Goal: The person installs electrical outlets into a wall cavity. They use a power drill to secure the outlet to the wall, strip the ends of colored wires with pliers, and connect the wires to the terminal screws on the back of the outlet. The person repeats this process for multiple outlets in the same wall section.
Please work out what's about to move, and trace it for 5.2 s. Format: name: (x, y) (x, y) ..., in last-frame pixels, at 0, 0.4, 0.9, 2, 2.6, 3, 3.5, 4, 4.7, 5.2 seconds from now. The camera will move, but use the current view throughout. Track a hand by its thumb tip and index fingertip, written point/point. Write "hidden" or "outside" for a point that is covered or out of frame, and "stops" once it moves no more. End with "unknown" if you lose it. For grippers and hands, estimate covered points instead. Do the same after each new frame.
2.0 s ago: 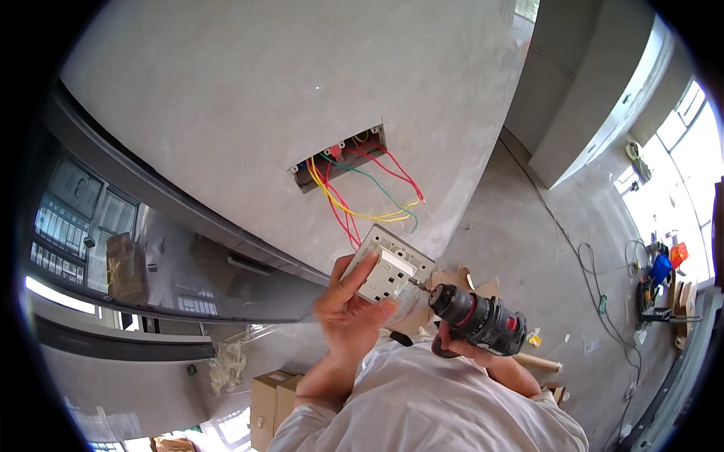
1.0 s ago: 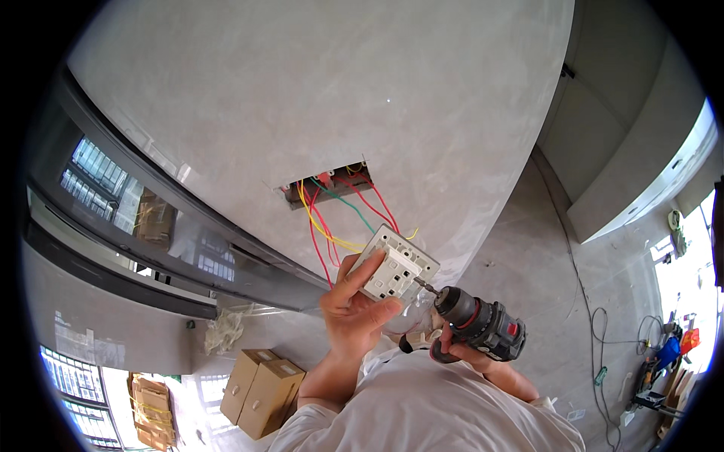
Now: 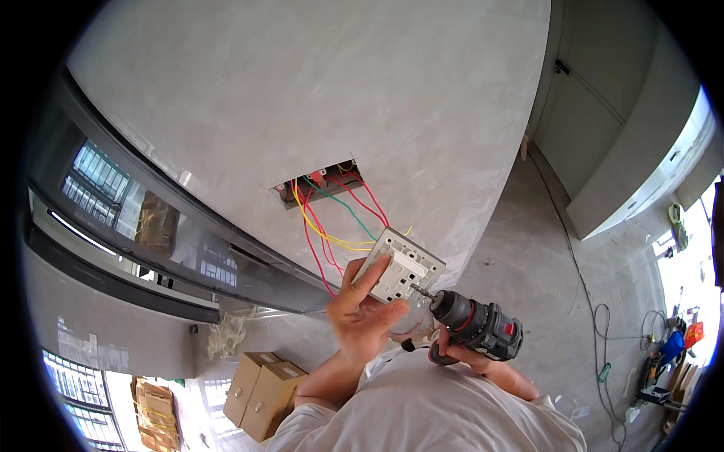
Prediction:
white square electrical outlet: (400, 270) (400, 272) (403, 270) (401, 261) (409, 255) (411, 255) (410, 250) (411, 258) (415, 262) (415, 264)
left hand: (406, 310)/(382, 256) (405, 311)/(381, 259) (409, 313)/(384, 260) (412, 297)/(383, 246) (420, 295)/(391, 243) (422, 295)/(390, 241) (413, 291)/(387, 235) (409, 298)/(385, 251) (416, 300)/(392, 252) (417, 303)/(393, 255)
right hand: (437, 348)/(443, 337) (443, 352)/(442, 342) (455, 356)/(447, 332) (445, 350)/(442, 339) (451, 349)/(448, 338) (455, 351)/(452, 339) (450, 348)/(445, 330) (447, 361)/(441, 344) stops

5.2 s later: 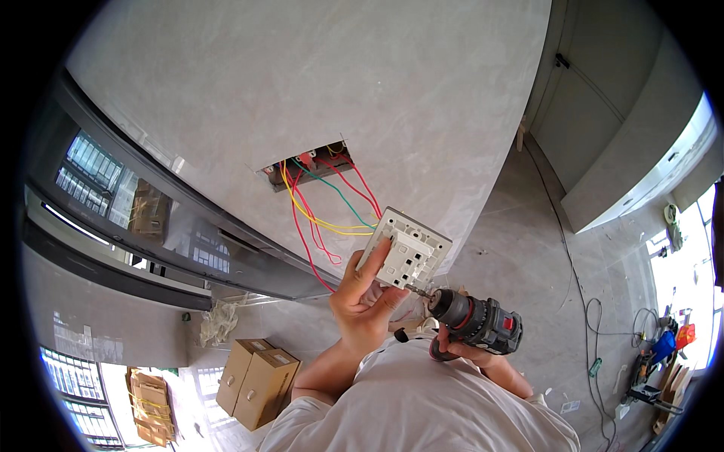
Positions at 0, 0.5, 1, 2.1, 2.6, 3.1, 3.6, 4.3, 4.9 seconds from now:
white square electrical outlet: (406, 250) (406, 245) (399, 249) (443, 258) (458, 269) (481, 307) (468, 368) (463, 360) (454, 351)
black and red cordless drill: (477, 321) (477, 314) (507, 286) (485, 291) (494, 301) (507, 331) (488, 376) (475, 358) (471, 355)
loose length of red wire: hidden hidden hidden hidden hidden (339, 319) (339, 319) (339, 319) (355, 320)
left hand: (407, 290)/(383, 239) (406, 280)/(381, 232) (394, 272)/(382, 231) (359, 351)/(398, 316) (369, 335)/(371, 335) (393, 324)/(393, 327) (428, 315)/(430, 308) (320, 326)/(317, 327) (337, 315)/(337, 312)
right hand: (440, 347)/(442, 336) (443, 345)/(443, 324) (494, 298)/(490, 272) (433, 299)/(483, 253) (449, 304)/(495, 267) (471, 326)/(508, 309) (466, 374)/(488, 373) (459, 357)/(482, 361) (454, 354)/(479, 355)

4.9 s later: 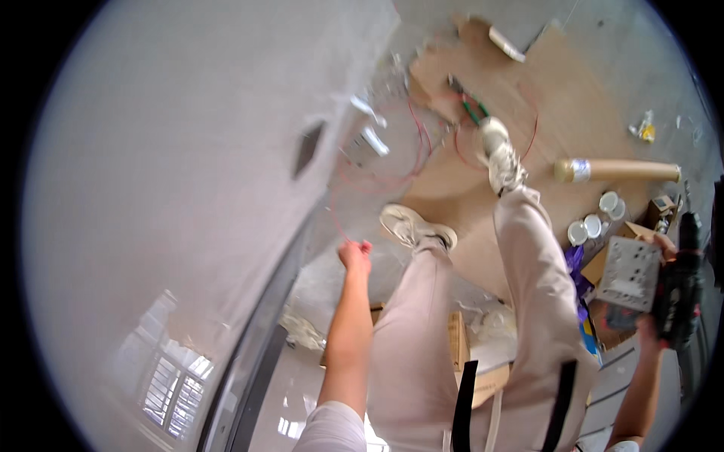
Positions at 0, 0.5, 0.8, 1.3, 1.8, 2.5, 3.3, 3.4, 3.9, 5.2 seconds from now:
loose length of red wire: (385, 181) (414, 162) (291, 197) (373, 149) (484, 208) (542, 291) (546, 284) (544, 279) hidden hidden
left hand: (356, 243)/(353, 240) outside unknown

